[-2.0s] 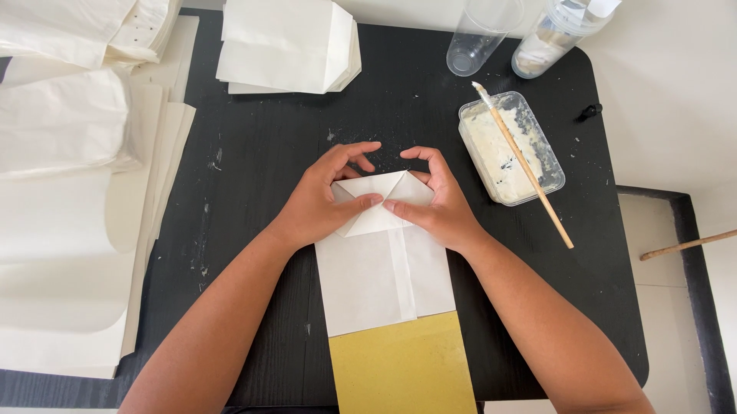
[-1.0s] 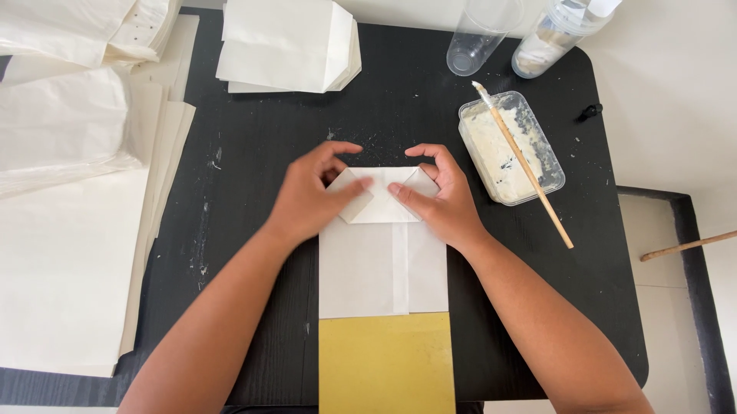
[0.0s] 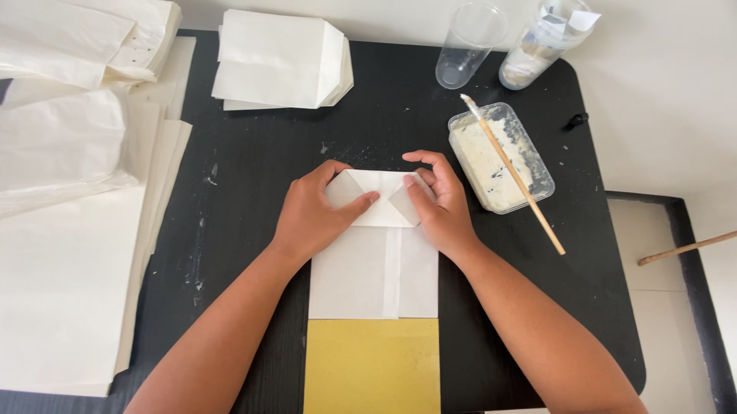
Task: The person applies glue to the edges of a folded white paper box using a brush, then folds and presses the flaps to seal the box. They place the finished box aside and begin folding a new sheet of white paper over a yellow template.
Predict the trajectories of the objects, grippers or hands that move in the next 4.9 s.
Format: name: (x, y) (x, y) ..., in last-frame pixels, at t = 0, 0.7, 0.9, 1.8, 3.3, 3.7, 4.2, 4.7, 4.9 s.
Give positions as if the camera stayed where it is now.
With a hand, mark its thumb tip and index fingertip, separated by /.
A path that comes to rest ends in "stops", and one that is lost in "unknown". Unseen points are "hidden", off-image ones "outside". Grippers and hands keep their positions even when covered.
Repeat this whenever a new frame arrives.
folded white paper bag: (374, 248) (376, 248) (376, 247) (377, 246) (376, 245) (373, 243) (382, 245) (397, 244) (441, 166)
yellow cardboard template: (373, 361) (374, 363) (375, 362) (374, 358) (373, 360) (377, 356) (384, 362) (384, 360) (344, 262)
left hand: (372, 194)/(356, 175) (344, 169)/(349, 182) (374, 197)/(357, 181) (369, 187)/(357, 182) (344, 166)/(349, 175) (336, 161)/(344, 173) (345, 171)/(356, 167) (373, 199)/(374, 175) (344, 234)/(346, 217)
right hand: (408, 180)/(404, 161) (402, 184)/(410, 155) (398, 189)/(410, 156) (394, 190)/(406, 158) (416, 176)/(404, 172) (381, 237)/(377, 185) (401, 196)/(417, 176) (414, 174)/(419, 160) (524, 111)/(541, 112)

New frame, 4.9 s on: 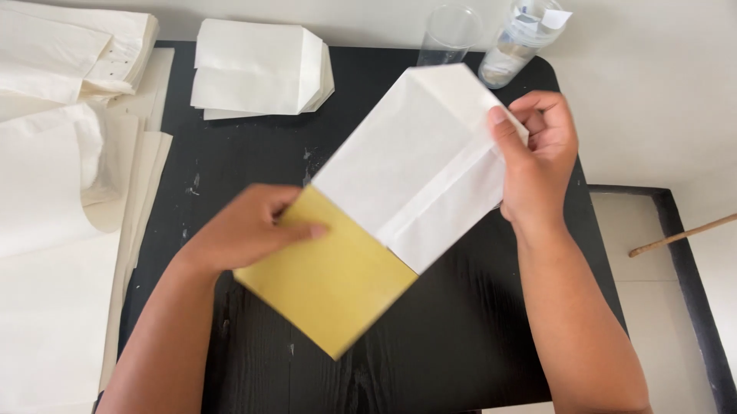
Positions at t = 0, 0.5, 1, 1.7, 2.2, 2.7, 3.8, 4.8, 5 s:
folded white paper bag: (420, 167) (367, 179) (372, 179) (482, 135) (522, 102) (332, 192) (347, 213) (339, 213) (340, 212)
yellow cardboard template: (328, 267) (276, 245) (289, 251) (329, 228) (326, 240) (299, 302) stops
stack of folded white paper bags: (261, 69) (261, 69) (261, 69) (261, 69) (261, 69) (261, 69) (254, 68) (241, 70) (239, 59)
left hand: (324, 238)/(328, 222) (265, 159)/(257, 184) (284, 169)/(273, 183) (290, 177)/(263, 205) (304, 191)/(289, 191) (249, 146)/(264, 140) (296, 178)/(279, 153) (296, 176)/(273, 149) (284, 163)/(263, 137)
right hand: (497, 109)/(514, 109) (455, 136)/(451, 150) (462, 134)/(458, 148) (583, 81)/(582, 99) (626, 82)/(623, 73) (387, 186)/(390, 167) (316, 74)/(341, 71) (296, 95)/(313, 70) (282, 95)/(307, 75)

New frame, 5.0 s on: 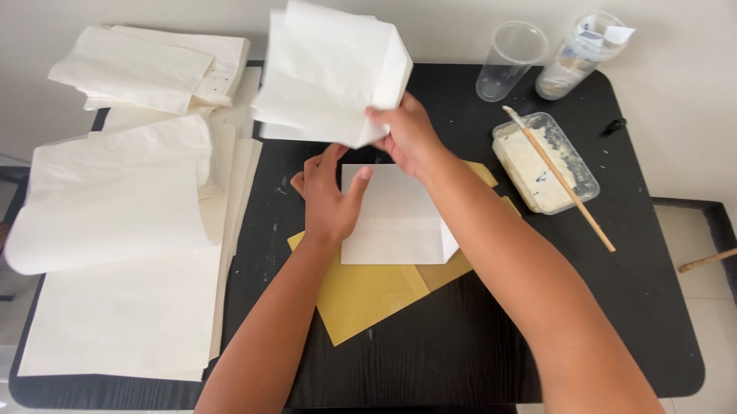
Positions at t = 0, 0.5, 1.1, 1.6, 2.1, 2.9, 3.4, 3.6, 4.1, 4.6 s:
folded white paper bag: (394, 215) (354, 199) (354, 199) (354, 199) (354, 199) (394, 213) (397, 233) (398, 237) (388, 249) (426, 171)
stack of folded white paper bags: (332, 76) (506, 164) outside (699, 406) outside hidden hidden hidden hidden hidden
left hand: (369, 166)/(346, 143) (475, 284)/(471, 242) outside/(602, 388) (533, 405)/(560, 370) (495, 370)/(513, 332) (390, 215)/(373, 178) (377, 214)/(365, 197) (380, 210)/(369, 201) (380, 193)/(380, 196) (397, 224)/(385, 190)
right hand: (365, 107)/(381, 90) (523, 242)/(532, 233) outside outside outside (432, 217)/(432, 184) (439, 206)/(440, 177) (442, 203)/(444, 175) (433, 215)/(445, 185) (466, 181)/(493, 148)

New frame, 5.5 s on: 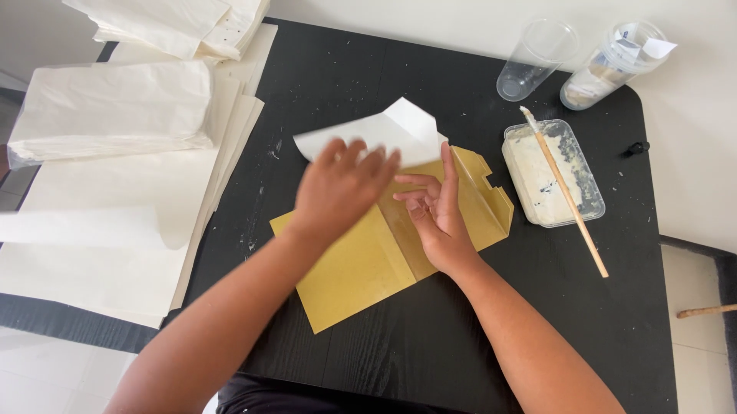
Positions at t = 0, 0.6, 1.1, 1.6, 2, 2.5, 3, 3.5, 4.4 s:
folded white paper bag: (380, 132) (323, 29) (335, 51) stops
yellow cardboard template: (386, 241) (386, 241) (386, 241) (386, 241) (386, 241) (366, 251) (326, 254) stops
white paper sheet: (104, 207) (104, 207) (104, 207) (104, 207) (104, 207) (40, 231) (18, 232) (61, 234) (68, 231)
left hand: (370, 168)/(394, 158) (301, 38)/(307, 45) (359, 92)/(348, 70) (341, 114)/(325, 77) (170, 233)/(157, 195) (64, 278)/(80, 267) (82, 285)/(92, 280) (86, 298)/(110, 251) (67, 279)/(88, 255)
right hand: (411, 198)/(445, 147) (401, 206)/(430, 151) (399, 212)/(411, 161) (394, 216)/(394, 176) (394, 218)/(392, 182) (362, 240)/(345, 222) (178, 301)/(161, 278) (159, 257)/(161, 250) (182, 133)/(168, 114)

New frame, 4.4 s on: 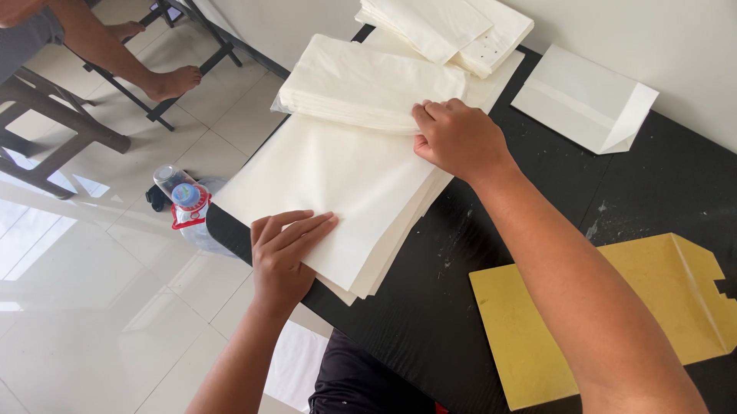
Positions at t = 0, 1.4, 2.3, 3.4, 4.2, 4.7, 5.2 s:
yellow cardboard template: (564, 328) (564, 328) (564, 328) (564, 328) (564, 328) (597, 327) (591, 316)
white paper sheet: (328, 195) (322, 289) (568, 288) outside outside outside outside
left hand: (303, 234)/(333, 222) (132, 386)/(102, 349) (462, 181)/(442, 208) outside outside (686, 267)/(716, 244) (700, 206)/(681, 203)
right hand: (425, 134)/(420, 113) (505, 209)/(513, 203) (721, 314)/(711, 281) outside outside outside outside

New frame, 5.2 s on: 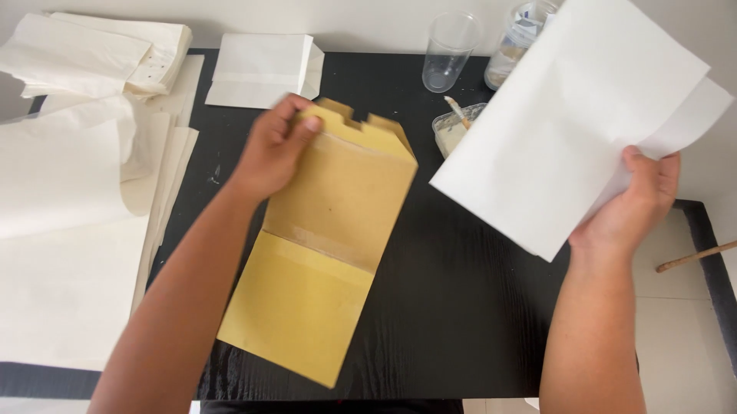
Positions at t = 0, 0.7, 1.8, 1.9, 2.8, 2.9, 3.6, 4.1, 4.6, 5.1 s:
yellow cardboard template: (322, 244) (213, 265) (325, 229) (333, 238) (334, 255) (335, 256) (335, 256) (342, 258) (344, 257) (349, 260)
white paper sheet: (576, 121) (342, 198) (390, 195) (395, 215) (396, 230) stops
left hand: (318, 119)/(314, 122) (104, 152)/(128, 146) (243, 105)/(251, 114) (261, 115)/(269, 117) (296, 154)/(297, 155) (300, 154)/(300, 155) (302, 154)/(299, 153) (307, 156)/(305, 156) stops
right hand: (625, 155)/(643, 128) (395, 146)/(396, 142) (387, 189)/(394, 155) (392, 177)/(407, 147) (391, 193)/(400, 160) (390, 192)/(397, 161) (392, 191)/(397, 160) (395, 188)/(399, 159) stops

